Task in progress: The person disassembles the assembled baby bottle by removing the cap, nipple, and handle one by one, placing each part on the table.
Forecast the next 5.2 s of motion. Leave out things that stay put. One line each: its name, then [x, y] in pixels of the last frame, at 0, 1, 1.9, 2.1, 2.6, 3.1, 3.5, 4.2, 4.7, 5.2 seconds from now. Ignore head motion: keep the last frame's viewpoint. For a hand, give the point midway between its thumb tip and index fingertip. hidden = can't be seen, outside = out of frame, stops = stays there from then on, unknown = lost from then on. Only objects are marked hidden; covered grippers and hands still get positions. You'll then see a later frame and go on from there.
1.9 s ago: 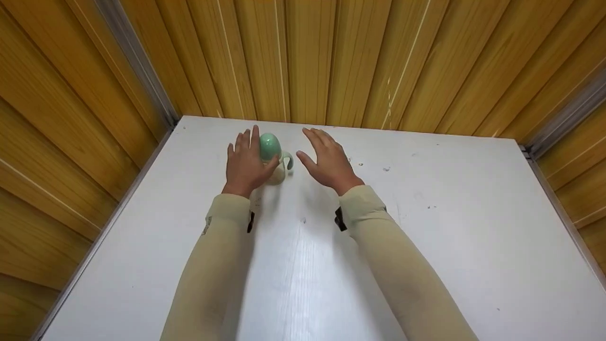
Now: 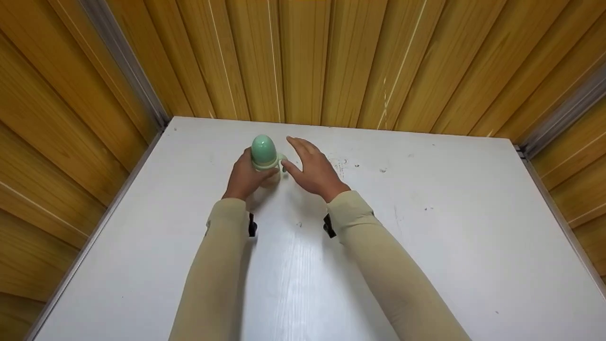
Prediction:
mint green bottle cap: [263, 149] [278, 151] [302, 155] [308, 157] [322, 163] [332, 171] [337, 175] [339, 180] [339, 183] [341, 186]
baby bottle with yellow nipple ring and green handles: [268, 170] [280, 173] [301, 179] [306, 181] [319, 188] [327, 194] [330, 194] [331, 197] [331, 199] [332, 202]
left hand: [272, 161] [287, 162] [310, 169] [316, 171] [330, 178] [341, 185] [345, 186] [347, 192] [348, 195] [350, 198]

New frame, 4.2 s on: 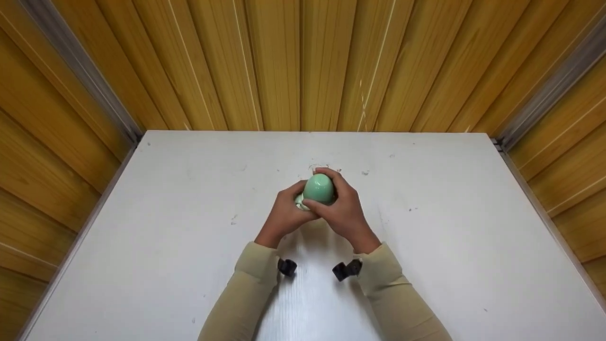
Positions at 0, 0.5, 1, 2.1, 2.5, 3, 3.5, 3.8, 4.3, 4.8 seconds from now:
mint green bottle cap: [319, 189] [319, 191] [321, 195] [324, 194] [329, 190] [336, 186] [345, 182] [350, 179] [356, 178] [359, 179]
baby bottle with yellow nipple ring and green handles: [312, 206] [313, 207] [314, 211] [319, 218] [318, 217] stops
left hand: [329, 199] [330, 202] [332, 206] [333, 213] [333, 212] [331, 209] stops
right hand: [314, 188] [313, 192] [316, 197] [320, 198] [327, 191] [336, 185] [347, 177] [353, 174] [359, 172] [361, 173]

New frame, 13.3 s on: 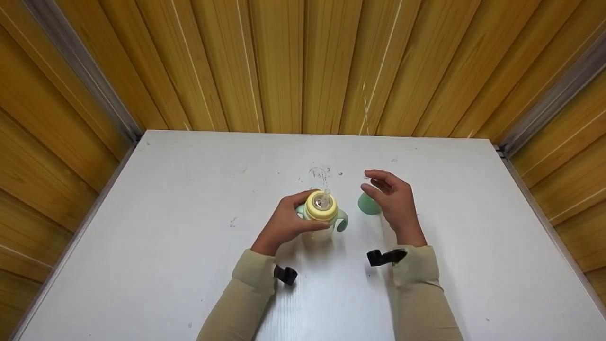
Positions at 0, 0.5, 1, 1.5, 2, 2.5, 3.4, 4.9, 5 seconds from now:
right hand: [368, 183] [366, 183] [365, 183] [360, 187] [357, 189] [353, 192] [344, 198] [331, 206] [330, 207]

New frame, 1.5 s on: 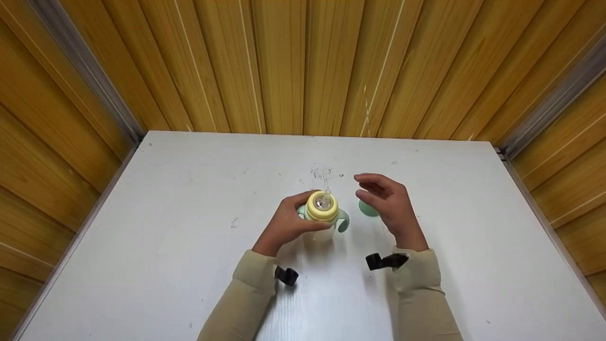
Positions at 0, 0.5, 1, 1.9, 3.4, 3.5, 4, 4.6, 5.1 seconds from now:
right hand: [361, 188] [358, 191] [354, 194] [345, 200] [332, 208] stops

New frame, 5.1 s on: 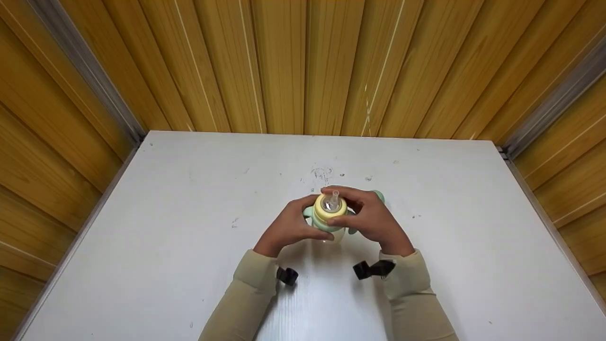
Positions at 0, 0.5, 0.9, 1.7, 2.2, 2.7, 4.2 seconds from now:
left hand: [340, 221] [340, 217] [340, 215] [339, 221] [340, 224] [340, 234] [341, 213]
right hand: [330, 210] [329, 207] [326, 207] [325, 214] [327, 218] [329, 226] [321, 204]

